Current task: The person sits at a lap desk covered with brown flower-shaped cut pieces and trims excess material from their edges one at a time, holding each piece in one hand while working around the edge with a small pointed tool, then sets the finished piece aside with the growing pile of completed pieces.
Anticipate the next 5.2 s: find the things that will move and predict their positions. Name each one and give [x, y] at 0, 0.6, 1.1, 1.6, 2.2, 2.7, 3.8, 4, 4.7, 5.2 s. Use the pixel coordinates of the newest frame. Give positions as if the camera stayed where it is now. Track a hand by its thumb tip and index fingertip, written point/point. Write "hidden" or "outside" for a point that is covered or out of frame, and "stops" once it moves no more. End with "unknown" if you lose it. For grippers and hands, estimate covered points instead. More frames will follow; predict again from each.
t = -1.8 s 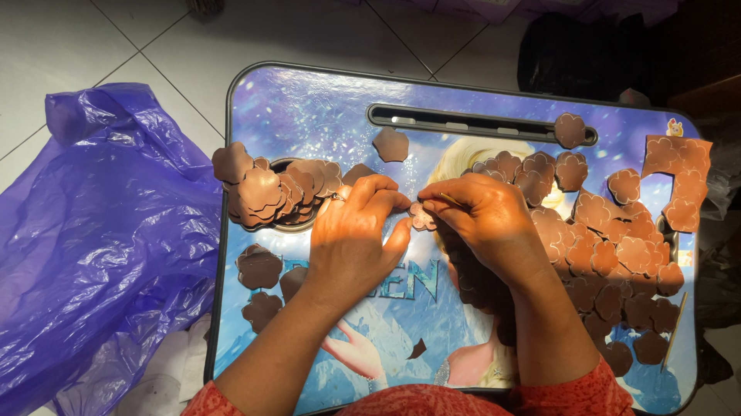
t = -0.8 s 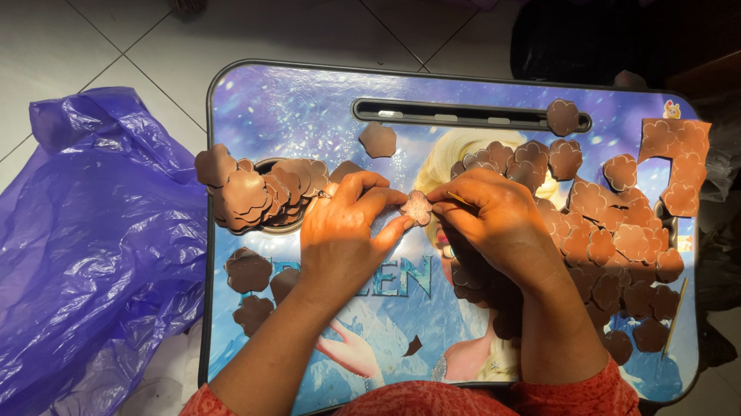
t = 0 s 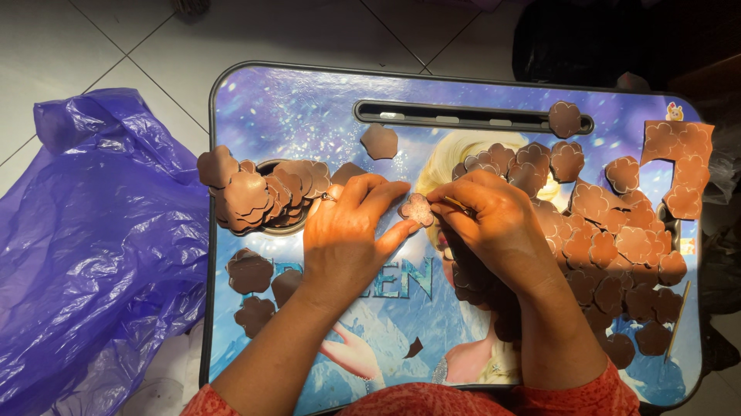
thin pointed stick tool: [456, 203] [454, 205] [453, 206] [451, 203] [453, 198] [453, 199] [501, 199] [468, 215] [458, 219] [453, 222]
left hand: [416, 226]/[401, 190] [399, 214]/[409, 193] [397, 213]/[394, 202] [399, 212]/[402, 196] [401, 209]/[394, 182] [403, 220]/[411, 200] [414, 250]/[421, 208] [415, 255]/[418, 233] [417, 254]/[415, 248] [412, 255]/[413, 232]
right hand: [440, 209]/[437, 194] [426, 224]/[436, 195] [422, 219]/[436, 194] [428, 215]/[434, 191] [425, 213]/[435, 190] [427, 212]/[434, 189] [473, 189]/[455, 186] [445, 207]/[442, 205] [431, 216]/[434, 214] [427, 218]/[428, 215]

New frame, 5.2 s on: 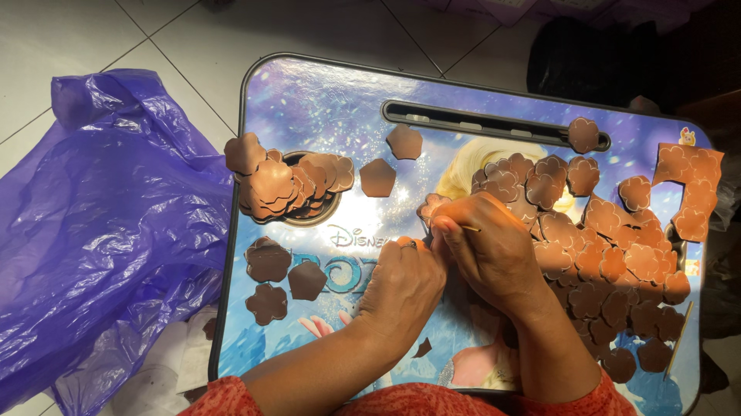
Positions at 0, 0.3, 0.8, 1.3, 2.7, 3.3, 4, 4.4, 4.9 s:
thin pointed stick tool: [465, 228] [466, 226] [473, 216] [484, 207] [481, 208] [489, 204] [481, 208] [495, 202] [491, 203]
left hand: [419, 259]/[422, 235] [420, 257]/[420, 243] [423, 262]/[420, 260] [426, 259]/[431, 218] [442, 257]/[435, 213] [434, 251]/[434, 199] [433, 253]/[433, 202] [430, 249]/[432, 201] [433, 255]/[434, 200]
right hand: [440, 222]/[440, 219] [439, 219]/[441, 215] [451, 206]/[452, 209] [462, 194]/[458, 196] [462, 197]/[461, 200] [474, 195]/[470, 202] [463, 198]/[463, 204] [475, 190]/[472, 197] [470, 193]/[467, 198]

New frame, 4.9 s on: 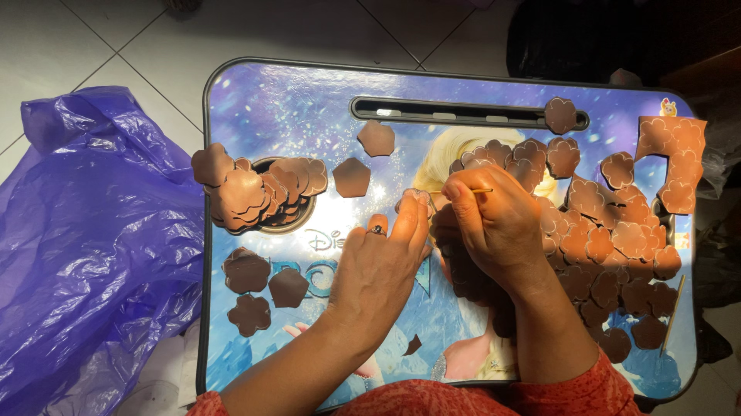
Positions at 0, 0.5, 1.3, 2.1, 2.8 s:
thin pointed stick tool: [475, 192] [463, 196] [467, 194] [459, 208] [453, 213]
left hand: [423, 248]/[419, 194] [425, 249]/[418, 202] [424, 210]/[417, 203] [417, 216]/[417, 202] [419, 215]/[416, 202]
right hand: [453, 183]/[451, 188] [439, 187]/[437, 188] [449, 189]/[447, 194] [438, 209]/[442, 210] [426, 212]/[433, 213]

